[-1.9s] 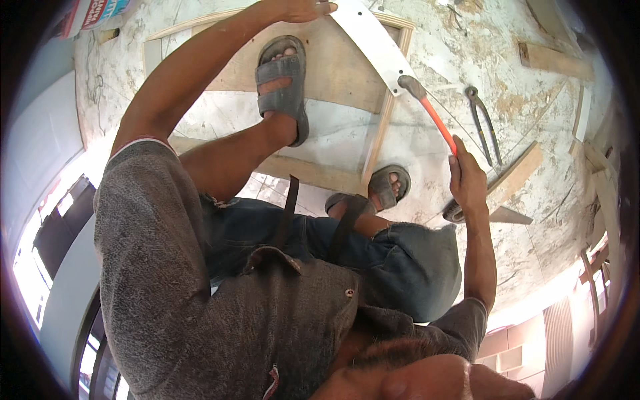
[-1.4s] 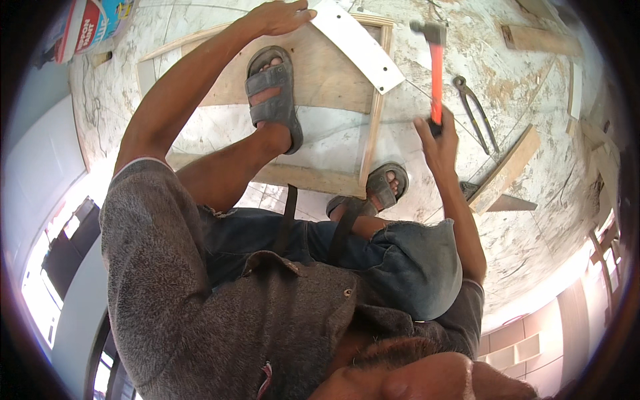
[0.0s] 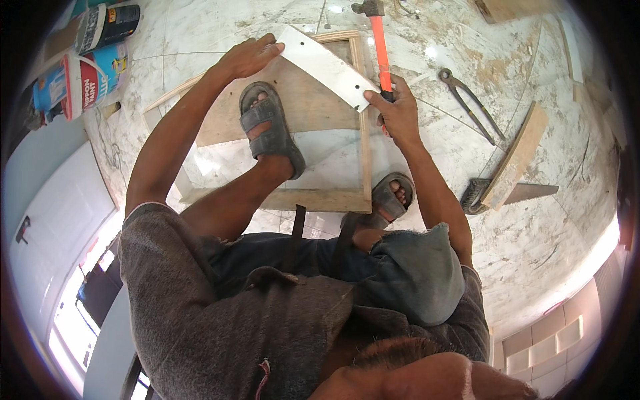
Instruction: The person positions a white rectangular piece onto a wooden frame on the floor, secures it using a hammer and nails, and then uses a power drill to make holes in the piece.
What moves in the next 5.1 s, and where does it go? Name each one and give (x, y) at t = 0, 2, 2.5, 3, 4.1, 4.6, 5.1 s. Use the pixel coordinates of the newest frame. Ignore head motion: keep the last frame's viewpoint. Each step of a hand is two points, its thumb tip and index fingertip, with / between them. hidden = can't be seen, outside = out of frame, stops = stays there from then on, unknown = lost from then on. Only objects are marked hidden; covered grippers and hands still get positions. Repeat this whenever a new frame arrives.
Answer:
orange-handled hammer: (381, 50) (391, 51) (385, 46) (383, 42) (415, 124) (414, 126) (412, 137)
left hand: (281, 46)/(270, 46) (287, 39)/(276, 39) (286, 38)/(274, 40) (340, 44)/(342, 28) (357, 41)/(353, 35) stops
right hand: (367, 92)/(382, 79) (371, 83)/(384, 68) (371, 82)/(387, 67) (374, 81)/(389, 65) (447, 159)/(447, 135) (452, 161)/(445, 134) (447, 156)/(441, 133)

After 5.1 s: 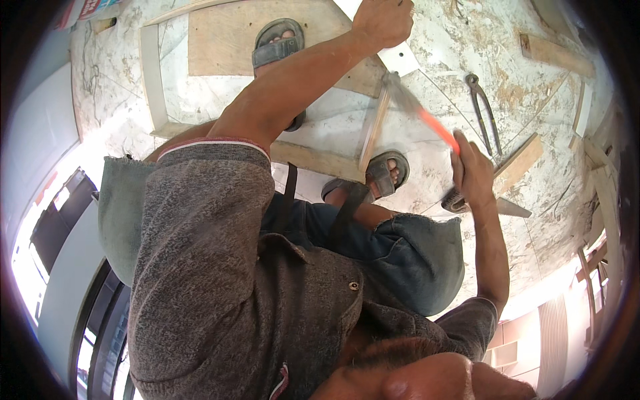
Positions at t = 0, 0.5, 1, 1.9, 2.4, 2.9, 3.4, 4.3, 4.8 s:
orange-handled hammer: (432, 121) (437, 103) (448, 117) (434, 115) (488, 110) (512, 110) stops
left hand: (407, 13)/(403, 9) (405, 13)/(400, 9) (406, 13)/(401, 9) (406, 14)/(401, 10) (403, 18)/(403, 8) (390, 21)/(396, 6) (221, 7)/(226, 10) (481, 64)/(471, 77) (530, 128)/(512, 139)
right hand: (456, 149)/(457, 127) (454, 143)/(457, 121) (450, 147)/(455, 121) (444, 148)/(447, 126) (480, 136)/(482, 131) (507, 128)/(512, 126) (552, 183)/(551, 176) unknown

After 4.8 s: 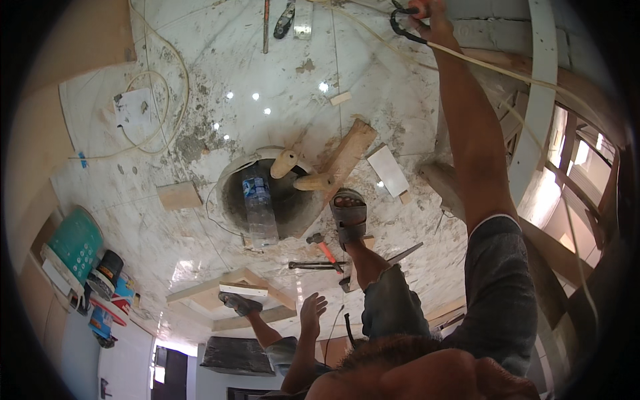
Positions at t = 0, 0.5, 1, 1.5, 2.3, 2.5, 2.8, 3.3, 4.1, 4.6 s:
orange corded power drill: (420, 8) (482, 76) outside outside (208, 374) (213, 354) (214, 339) stops
left hand: (313, 297)/(318, 294) (285, 294)/(290, 283) (250, 340)/(269, 296) (250, 349)/(261, 342) (233, 331)/(247, 323) (239, 315)/(249, 309) (239, 303)/(250, 300) (240, 299)/(253, 297) (240, 305)/(250, 299) (236, 307)/(247, 304)
right hand: outside/(426, 2) (445, 102)/(438, 105) (320, 354)/(279, 357) (274, 384)/(242, 376) (258, 359)/(231, 343) (260, 338)/(236, 324) (256, 326)/(235, 312) (256, 324)/(236, 309) (248, 326)/(232, 311) (254, 327)/(236, 308)

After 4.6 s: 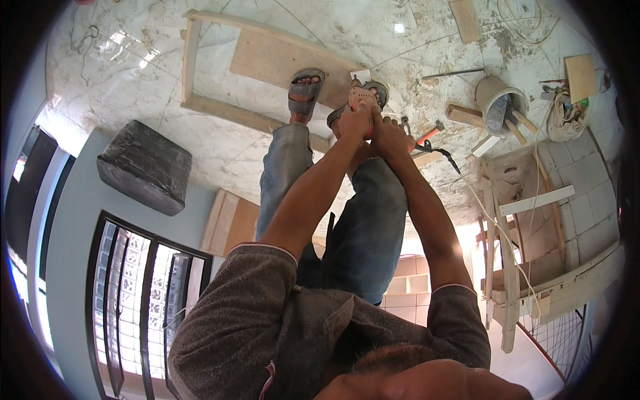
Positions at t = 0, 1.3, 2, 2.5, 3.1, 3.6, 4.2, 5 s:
orange corded power drill: (364, 110) (367, 107) (368, 118) (378, 123) (373, 118) stops
left hand: (363, 103)/(351, 108) (358, 102)/(359, 106) (362, 111)/(364, 116) (376, 115)/(373, 118) (372, 111)/(368, 110) (374, 111)/(367, 110) (365, 115)/(361, 114) (364, 113)/(359, 114)
right hand: (367, 138)/(377, 106) (379, 124)/(368, 99) (385, 144)/(376, 114) (392, 147)/(388, 118) (386, 140)/(383, 116) (385, 141)/(383, 115) (383, 140)/(377, 115) (381, 138)/(376, 114)

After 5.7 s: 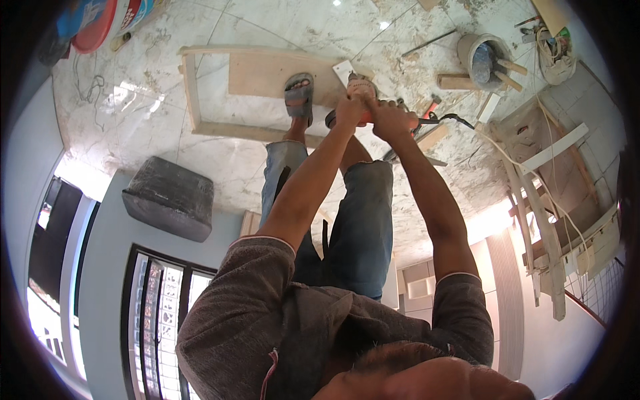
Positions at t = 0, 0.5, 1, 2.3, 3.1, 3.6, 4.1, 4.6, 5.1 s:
orange corded power drill: (363, 100) (408, 138) (402, 152) (413, 167) (424, 163) (422, 161) (425, 166) (424, 170) (422, 166)
left hand: (358, 93)/(356, 99) (291, 136)/(295, 130) (255, 162)/(254, 158) (305, 198)/(302, 188) (313, 225)/(314, 218) (313, 221)/(314, 214) (308, 225)/(309, 218) (298, 218)/(299, 212) (305, 222)/(306, 215)
right hand: (380, 122)/(367, 96) (416, 164)/(420, 134) (411, 171)/(411, 146) (423, 185)/(423, 161) (436, 181)/(435, 155) (434, 180)/(433, 154) (435, 186)/(436, 159) (434, 189)/(437, 164) (432, 184)/(435, 158)

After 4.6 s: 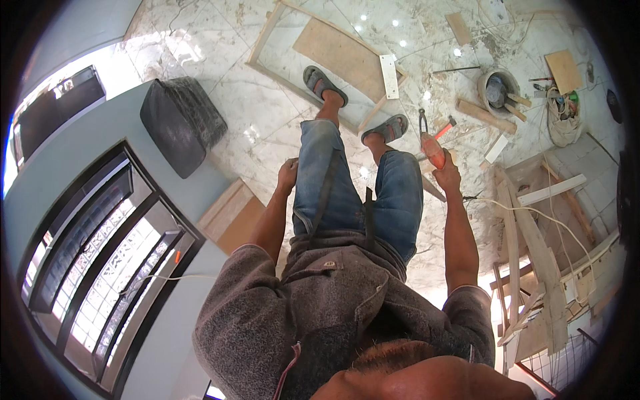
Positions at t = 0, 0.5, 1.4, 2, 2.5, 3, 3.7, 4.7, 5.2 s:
orange corded power drill: (432, 150) (431, 142) (432, 148) (426, 121) (420, 125) (415, 124) (397, 115) (389, 114) (388, 115)
left hand: (298, 161)/(300, 160) (304, 164)/(306, 163) (300, 134)/(300, 132) (317, 104)/(318, 105) (320, 57)/(321, 59) (326, 51)/(325, 55) (385, 98)/(378, 104) (392, 109)/(390, 112) (388, 109)/(386, 112)
right hand: (438, 172)/(444, 147) (437, 162)/(443, 138) (432, 169)/(443, 147) (428, 143)/(438, 122) (419, 144)/(434, 128) (411, 146)/(428, 129) (399, 137)/(408, 116) (389, 131)/(396, 114) (389, 129)/(394, 112)

